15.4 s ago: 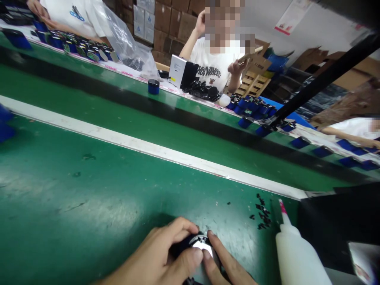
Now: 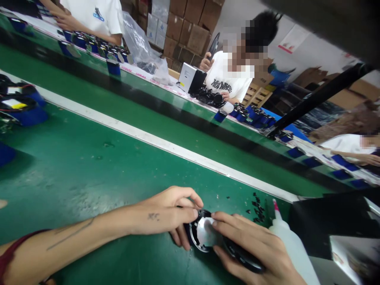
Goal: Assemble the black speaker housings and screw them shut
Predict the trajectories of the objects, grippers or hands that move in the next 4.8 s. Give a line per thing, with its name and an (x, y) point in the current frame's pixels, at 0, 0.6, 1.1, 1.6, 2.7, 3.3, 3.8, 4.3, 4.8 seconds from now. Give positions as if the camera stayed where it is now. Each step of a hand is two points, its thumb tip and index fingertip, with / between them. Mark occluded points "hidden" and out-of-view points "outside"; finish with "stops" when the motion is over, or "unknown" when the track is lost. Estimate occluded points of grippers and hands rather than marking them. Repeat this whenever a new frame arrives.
round black lid: (242, 254) (237, 252) (233, 234) (230, 240) (233, 219) (227, 218) (245, 213) (244, 218) (245, 222)
left hand: (201, 214)/(203, 209) (201, 218)/(206, 207) (197, 218)/(202, 207) (200, 216)/(203, 206) (213, 216)/(204, 211) (208, 214)/(207, 209) (204, 215)/(202, 210) stops
right hand: (224, 243)/(215, 226) (221, 234)/(205, 221) (210, 238)/(204, 216) (207, 236)/(199, 220) (216, 224)/(208, 211) (212, 224)/(208, 209) (241, 210)/(225, 190) (228, 217)/(222, 195) (232, 220)/(224, 198)

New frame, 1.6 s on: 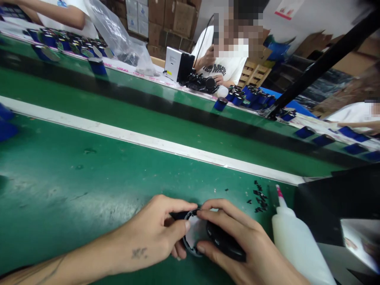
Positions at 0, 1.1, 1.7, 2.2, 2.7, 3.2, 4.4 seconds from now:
round black lid: (226, 241) (228, 219) (223, 216) (241, 210) (241, 216) (244, 218) (229, 233)
left hand: (193, 218)/(199, 204) (206, 217)/(200, 209) (201, 215)/(203, 207) (197, 216)/(198, 208) (199, 217)/(196, 208) (197, 216)/(195, 207) (194, 216)/(196, 204)
right hand: (202, 239)/(192, 222) (208, 228)/(201, 211) (206, 226)/(202, 208) (235, 210)/(220, 186) (222, 218)/(217, 191) (229, 218)/(220, 193) (234, 247)/(229, 213)

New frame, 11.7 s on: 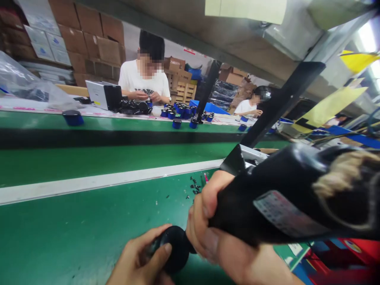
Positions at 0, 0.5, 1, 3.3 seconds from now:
black electric screwdriver: hidden outside (370, 181) (363, 181)

